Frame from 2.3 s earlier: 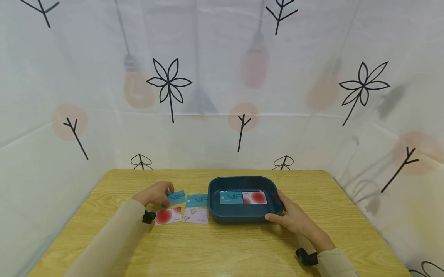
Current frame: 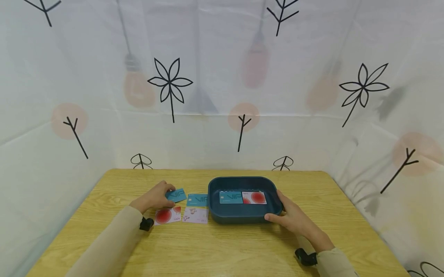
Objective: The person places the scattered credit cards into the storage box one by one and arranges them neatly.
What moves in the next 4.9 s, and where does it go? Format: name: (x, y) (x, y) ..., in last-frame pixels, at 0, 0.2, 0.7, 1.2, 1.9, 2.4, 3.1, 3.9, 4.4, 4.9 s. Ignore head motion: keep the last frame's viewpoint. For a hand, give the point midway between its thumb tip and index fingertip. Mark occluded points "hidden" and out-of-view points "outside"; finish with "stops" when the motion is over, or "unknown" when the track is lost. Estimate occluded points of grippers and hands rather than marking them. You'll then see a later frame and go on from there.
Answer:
teal VIP card: (176, 196) (176, 196) (175, 195) (178, 194) (180, 194) (179, 196) (178, 196) (179, 197) (178, 194) (187, 189)
left hand: (181, 198) (181, 199) (180, 197) (183, 196) (185, 197) (185, 199) (182, 193) (180, 195) (180, 191) (189, 186)

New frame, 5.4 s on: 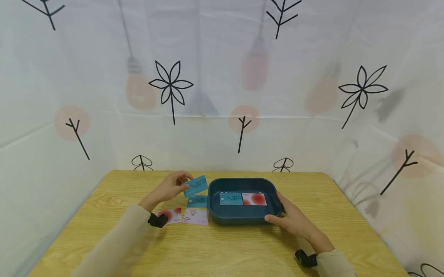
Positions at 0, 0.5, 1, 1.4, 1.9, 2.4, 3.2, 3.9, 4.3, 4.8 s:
teal VIP card: (195, 186) (207, 188) (217, 190) (224, 191) (233, 193) (242, 199) (256, 205) (259, 208) stops
left hand: (197, 184) (208, 185) (219, 187) (226, 187) (236, 189) (245, 195) (260, 201) (262, 206) stops

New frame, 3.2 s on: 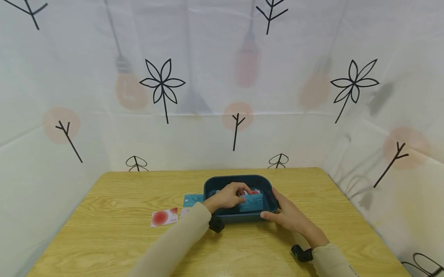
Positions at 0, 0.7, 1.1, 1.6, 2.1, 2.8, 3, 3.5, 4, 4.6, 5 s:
left hand: (255, 198) (258, 203) (257, 204) (258, 206) (259, 205) (259, 204) (256, 203) (246, 203) (237, 205) (214, 202) (202, 200)

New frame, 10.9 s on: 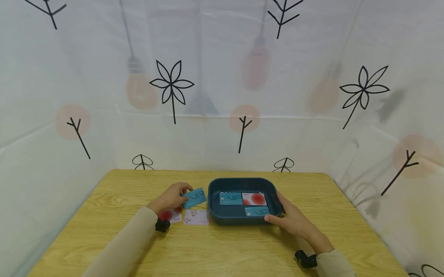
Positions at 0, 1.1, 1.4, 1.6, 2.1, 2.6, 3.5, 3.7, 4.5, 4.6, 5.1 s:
teal VIP card: (194, 198) (194, 197) (195, 195) (195, 194) (198, 185) (202, 180) (222, 190) (226, 193) (230, 201) (230, 202) (230, 207)
left hand: (197, 196) (197, 195) (198, 193) (198, 191) (201, 183) (204, 178) (225, 187) (229, 190) (235, 199) (235, 200) (235, 203)

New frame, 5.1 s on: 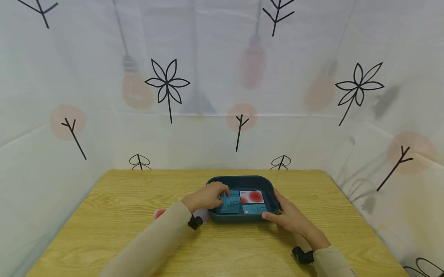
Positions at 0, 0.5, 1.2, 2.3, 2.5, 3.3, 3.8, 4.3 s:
left hand: (233, 201) (232, 202) (232, 204) (232, 204) (232, 204) (232, 202) (225, 203) (213, 208)

